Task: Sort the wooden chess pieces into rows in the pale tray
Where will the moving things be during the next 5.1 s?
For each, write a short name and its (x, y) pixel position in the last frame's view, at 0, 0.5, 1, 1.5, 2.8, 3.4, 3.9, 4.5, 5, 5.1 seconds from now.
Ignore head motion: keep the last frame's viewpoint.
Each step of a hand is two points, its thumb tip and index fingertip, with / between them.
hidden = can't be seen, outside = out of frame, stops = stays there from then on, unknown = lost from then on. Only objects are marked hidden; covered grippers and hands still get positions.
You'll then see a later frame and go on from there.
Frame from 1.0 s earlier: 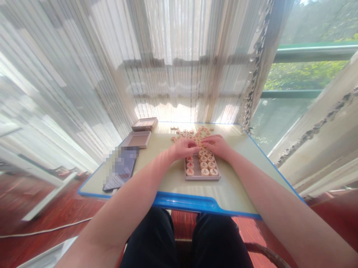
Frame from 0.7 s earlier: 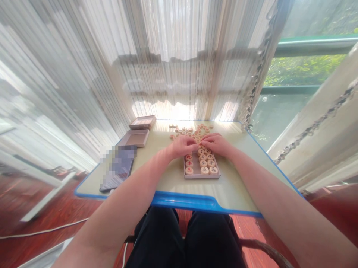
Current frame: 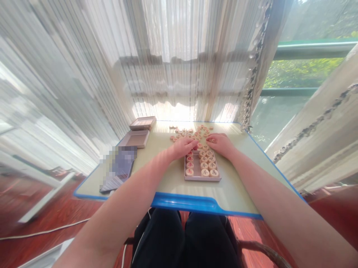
round wooden chess piece: (208, 140) (210, 141) (196, 156) stops
left hand: (198, 141)/(197, 150) (195, 140)/(194, 148) (197, 141)/(191, 149) (197, 142)/(192, 149) (196, 142)/(192, 148) (196, 142)/(191, 149) (195, 138)/(193, 146) (193, 139)/(192, 146) (188, 135)/(188, 142) (188, 134)/(188, 141)
right hand: (208, 142)/(206, 141) (211, 144)/(208, 139) (197, 158)/(198, 158) (199, 159)/(199, 161) (198, 156)/(197, 156) (200, 157)/(197, 159) (200, 156)/(197, 157) (198, 150)/(197, 147) (196, 155)/(197, 156) (195, 155)/(197, 155)

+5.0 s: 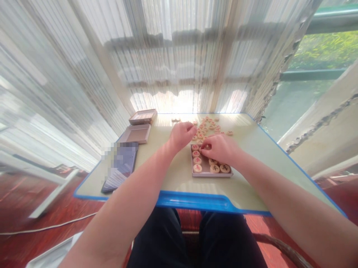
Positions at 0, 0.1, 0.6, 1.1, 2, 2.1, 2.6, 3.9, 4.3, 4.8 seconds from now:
left hand: (194, 127)/(194, 135) (194, 127)/(194, 134) (174, 122)/(175, 116) (180, 135)/(175, 122) (182, 134)/(185, 130) (181, 134)/(185, 131) (184, 131)/(187, 130) (187, 133)/(190, 133) (184, 137)/(188, 134) (183, 134)/(187, 133)
right hand: (203, 149)/(203, 150) (202, 149)/(203, 149) (214, 133)/(211, 131) (224, 136)/(223, 133) (216, 137)/(216, 133) (216, 137)/(216, 133) (216, 138)/(213, 136) (228, 137)/(227, 131) (227, 140)/(228, 139) (222, 138)/(222, 134)

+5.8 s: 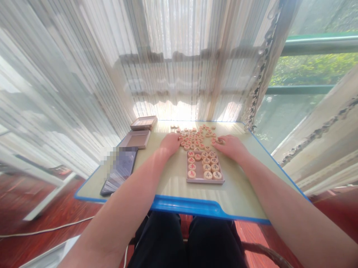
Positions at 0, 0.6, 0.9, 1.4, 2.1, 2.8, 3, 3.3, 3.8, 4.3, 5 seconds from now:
left hand: (182, 139)/(182, 139) (183, 141)/(181, 142) (182, 143)/(182, 140) (186, 140)/(186, 137) (184, 141)/(190, 138) (182, 140)/(186, 138) (185, 141)/(187, 139) (187, 142)/(188, 142) (186, 140)/(186, 133) (184, 142)/(187, 141) (188, 147)/(187, 147)
right hand: (214, 143)/(217, 139) (215, 146)/(215, 143) (214, 146)/(214, 145) (223, 140)/(218, 137) (212, 141)/(205, 141) (209, 142)/(208, 143) (208, 143)/(209, 142) (212, 142)/(213, 142) (202, 151)/(197, 141) (198, 155)/(195, 150) (202, 149)/(197, 143)

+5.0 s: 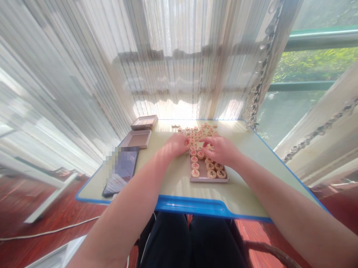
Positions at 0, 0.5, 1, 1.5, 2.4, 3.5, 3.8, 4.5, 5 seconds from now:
round wooden chess piece: (187, 141) (196, 140) (201, 139) (204, 138) (204, 154) (202, 167) (202, 167) (202, 165) (201, 162)
left hand: (190, 146)/(189, 147) (200, 144)/(196, 140) (202, 140)/(201, 138) (205, 139)/(206, 144) (191, 121)/(195, 135) (196, 131)/(195, 138) stops
right hand: (204, 148)/(199, 142) (204, 147)/(199, 142) (205, 140)/(202, 137) (204, 141)/(202, 135) (205, 158)/(205, 154) (210, 169)/(207, 168) (214, 174)/(209, 175) (205, 165)/(205, 167) (203, 162)/(204, 164)

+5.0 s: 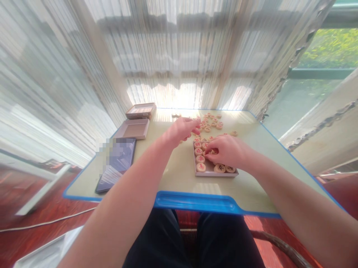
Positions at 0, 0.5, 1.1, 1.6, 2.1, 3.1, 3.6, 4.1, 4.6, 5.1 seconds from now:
left hand: (202, 121)/(199, 128) (187, 129)/(184, 125) (192, 133)/(191, 127) (187, 134)/(195, 129) (189, 133)/(196, 130) (187, 136)/(194, 134) (189, 133)/(193, 133) (188, 134)/(196, 133) (189, 132)/(198, 131) (189, 134)/(196, 134)
right hand: (208, 154)/(208, 156) (219, 132)/(217, 132) (221, 136)/(220, 136) (222, 134)/(212, 134) (221, 135)/(218, 134) (233, 135)/(230, 131) (224, 135)/(218, 132) (224, 133)/(217, 134) (220, 133)/(217, 132) (217, 135)/(217, 136)

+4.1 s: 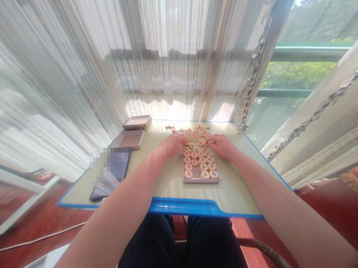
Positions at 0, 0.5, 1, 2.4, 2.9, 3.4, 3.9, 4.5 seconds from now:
left hand: (179, 143)/(187, 142) (180, 142)/(188, 141) (180, 144)/(187, 144) (179, 143)/(187, 135) (182, 140)/(186, 136) (183, 138)/(181, 133) (187, 137)/(186, 140) (192, 137)/(189, 143)
right hand: (212, 143)/(206, 143) (208, 143)/(206, 141) (205, 144)/(206, 145) (210, 144)/(203, 143) (210, 143)/(204, 141) (211, 137)/(211, 132) (206, 141)/(205, 141) (206, 140)/(207, 140)

